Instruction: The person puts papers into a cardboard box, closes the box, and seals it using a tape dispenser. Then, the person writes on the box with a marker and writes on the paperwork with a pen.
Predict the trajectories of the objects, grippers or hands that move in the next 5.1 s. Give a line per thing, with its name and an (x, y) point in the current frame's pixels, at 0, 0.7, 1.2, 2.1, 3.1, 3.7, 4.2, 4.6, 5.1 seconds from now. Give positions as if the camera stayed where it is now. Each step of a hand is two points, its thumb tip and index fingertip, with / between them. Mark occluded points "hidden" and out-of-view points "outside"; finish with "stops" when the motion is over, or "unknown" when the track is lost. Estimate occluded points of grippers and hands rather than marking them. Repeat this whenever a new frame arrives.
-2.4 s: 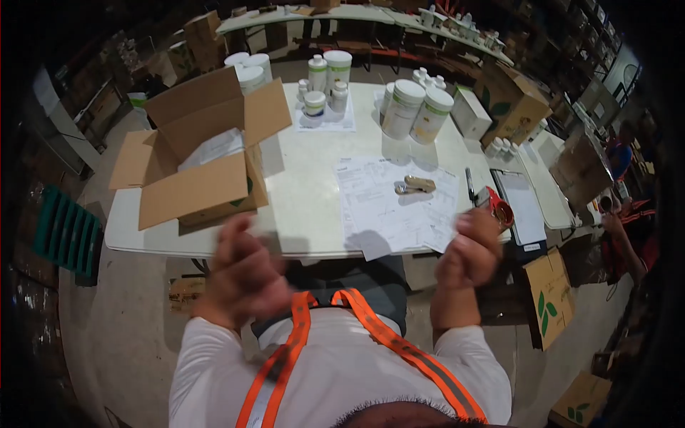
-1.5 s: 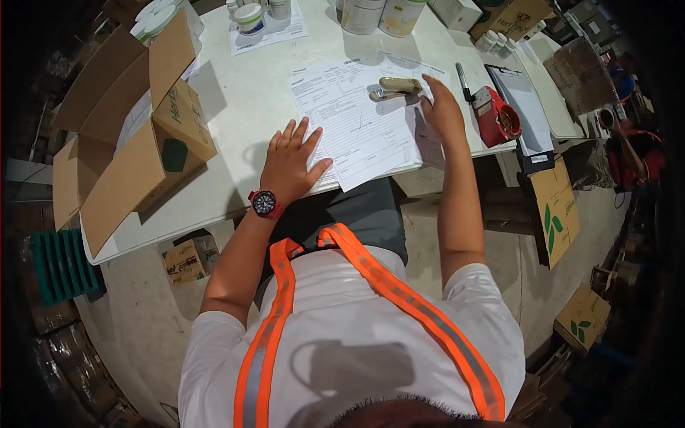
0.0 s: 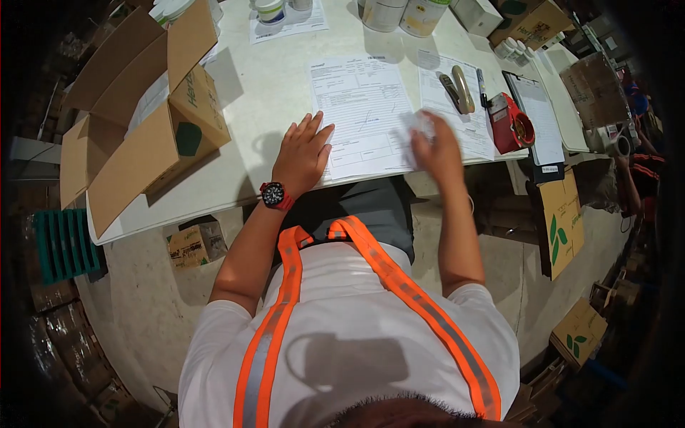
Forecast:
beige stapler: (457, 90) (457, 90) (457, 90) (457, 90) (457, 90) (457, 90) (455, 87) (424, 95) (423, 100)
printed paper form: (362, 116) (360, 116) (353, 118) (274, 123) (273, 120) (305, 125) (304, 126) (305, 126) (299, 131)
left hand: (324, 148)/(330, 127) (341, 182)/(343, 151) (286, 199)/(279, 166) (274, 181)/(269, 175) (272, 178)/(271, 167) (313, 188)/(311, 172) (319, 189)/(317, 167) (318, 188)/(317, 167) (309, 192)/(314, 173)
right hand: (417, 129)/(428, 112) (363, 176)/(374, 151) (385, 185)/(402, 154) (393, 184)/(389, 173) (386, 178)/(386, 165) (411, 157)/(416, 143) (456, 103)/(470, 101) (434, 112)/(443, 99) (414, 153)/(419, 139)

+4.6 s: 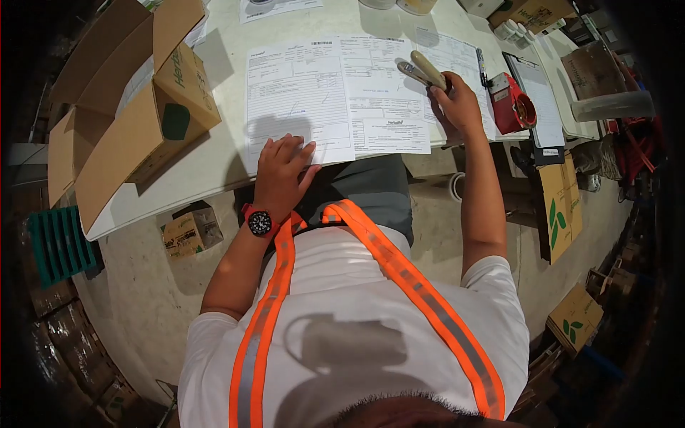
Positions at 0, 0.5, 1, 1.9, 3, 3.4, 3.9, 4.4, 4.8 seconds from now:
Herbalife cardboard box: (136, 107) (136, 107) (136, 107) (136, 107) (136, 107) (136, 107) (120, 114) (145, 144) (138, 144)
printed paper form: (299, 103) (292, 107) (290, 113) (291, 169) (261, 252) (108, 93) (96, 192) stops
left hand: (314, 167)/(312, 145) (304, 171)/(310, 151) (295, 172)/(301, 158) (259, 172)/(253, 147) (254, 189)/(251, 176) (74, 99)/(74, 103) (133, 123)/(129, 136) (71, 167)/(52, 159) (57, 162)/(37, 156)
right hand: (434, 89)/(443, 76) (415, 130)/(420, 115) (388, 165)/(388, 157) (316, 208)/(310, 154) (295, 173)/(299, 160) (338, 139)/(338, 132) (341, 121)/(341, 108) (132, 182)/(70, 164) (135, 118)/(118, 42)

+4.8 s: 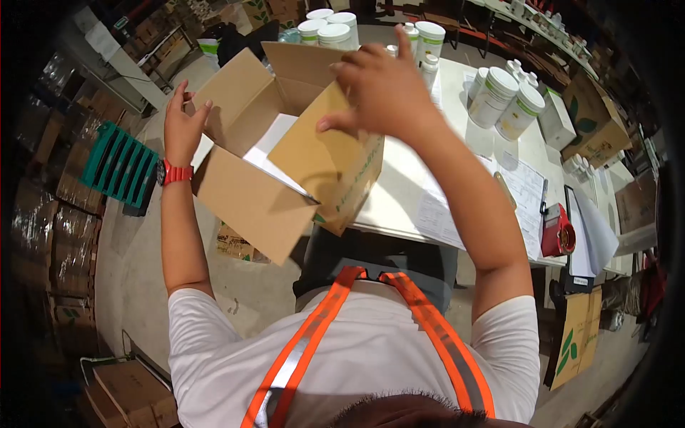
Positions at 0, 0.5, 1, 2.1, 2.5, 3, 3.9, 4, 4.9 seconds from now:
Herbalife cardboard box: (289, 144) (303, 150) (312, 143) (317, 145) (326, 149) (323, 173) (307, 158) (307, 158) (329, 158)
red tape dispenser: (558, 232) (558, 232) (558, 232) (560, 233) (576, 169) (341, 114) (389, 148) stops
left hand: (209, 104)/(191, 83) (229, 165)/(233, 154) (233, 103)/(224, 78) (272, 90)/(270, 82) (286, 94)/(281, 91) (298, 103)/(283, 94) (237, 59)/(222, 71) (231, 65)/(218, 78) (281, 145)/(281, 142)
right hand: (325, 131)/(332, 71) (272, 155)/(266, 121) (270, 117)/(268, 107) (555, 234)/(567, 223) (587, 182)/(592, 168) (346, 156)/(358, 71) (387, 161)/(389, 101) (385, 159)/(395, 109) (356, 137)/(376, 112)

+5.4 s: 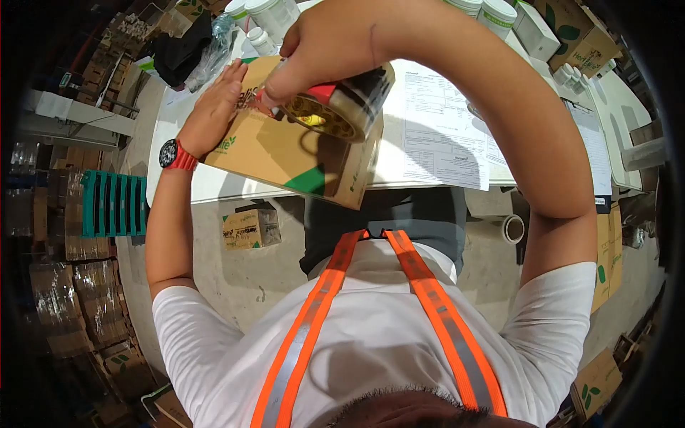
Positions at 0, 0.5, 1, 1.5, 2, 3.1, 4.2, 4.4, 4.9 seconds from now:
Herbalife cardboard box: (291, 139) (272, 128) (282, 127) (305, 126) (283, 116) (294, 133) (280, 141) (280, 141) (294, 132)
red tape dispenser: (326, 104) (381, 138) (372, 173) (406, 205) (579, 144) (569, 146) stops
black marker: (541, 114) (541, 114) (541, 114) (541, 114) (541, 114) (531, 138) (361, 240) (331, 228) (234, 85)
black marker cap: hidden hidden hidden hidden hidden hidden (289, 246) (290, 239) (327, 185)
left hand: (235, 86)/(244, 66) (218, 74)/(232, 57) (227, 78)/(234, 53) (294, 127)/(302, 87) (329, 188)/(340, 157) (220, 193)/(208, 155) (304, 265)/(280, 215) (310, 247)/(279, 221) (336, 192)/(310, 179)
right hand: (263, 100)/(299, 68) (397, 179)/(375, 93) (376, 190)/(371, 156) (406, 214)/(398, 178) (571, 151)/(590, 131) (519, 120)/(525, 112) (302, 262)/(298, 234) (283, 255)/(294, 227) (218, 110)/(224, 108)

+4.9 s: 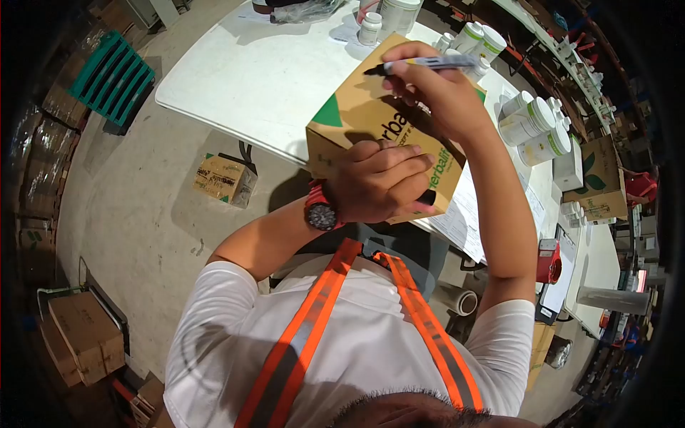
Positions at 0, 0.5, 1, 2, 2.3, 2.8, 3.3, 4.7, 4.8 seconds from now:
Herbalife cardboard box: (391, 128) (397, 122) (398, 124) (400, 123) (401, 131) (405, 131) (404, 132) (398, 122) (399, 122)
black marker: (425, 64) (394, 58) (397, 54) (423, 44) (413, 52) (418, 43) (420, 38) (427, 40) (433, 36)
right hand: (395, 67)/(387, 68) (358, 77)/(358, 82) (360, 69)/(365, 76) (378, 57)/(384, 65) (373, 69)/(378, 70) (380, 62)/(381, 65) (384, 59)/(383, 61) (393, 45)/(396, 53) (395, 44)/(398, 53)

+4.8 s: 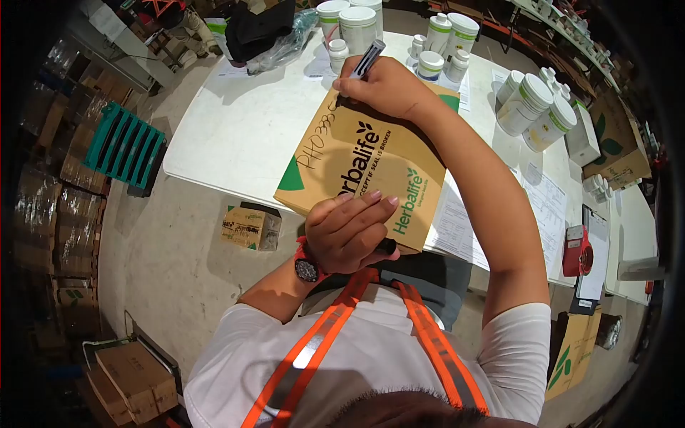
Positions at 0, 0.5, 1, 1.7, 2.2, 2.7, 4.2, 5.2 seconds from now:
Herbalife cardboard box: (369, 160) (368, 161) (369, 157) (372, 159) (420, 170) (416, 165) (356, 166) (354, 168)
black marker: (363, 65) (365, 55) (369, 59) (388, 44) (387, 92) (380, 94) (353, 135) (357, 127)
left hand: (399, 249)/(378, 229) (399, 250)/(377, 229) (398, 251)/(378, 229) (400, 251)/(378, 229) (393, 254)/(375, 227) (379, 252)/(373, 227) (395, 246)/(375, 229) (392, 252)/(373, 233)
right hand: (333, 87)/(344, 92) (337, 78)/(346, 80) (343, 73)/(352, 76) (356, 55)/(364, 62) (374, 118)/(374, 116) (385, 122)/(379, 117) (325, 162)/(327, 164) (330, 152)/(332, 153)

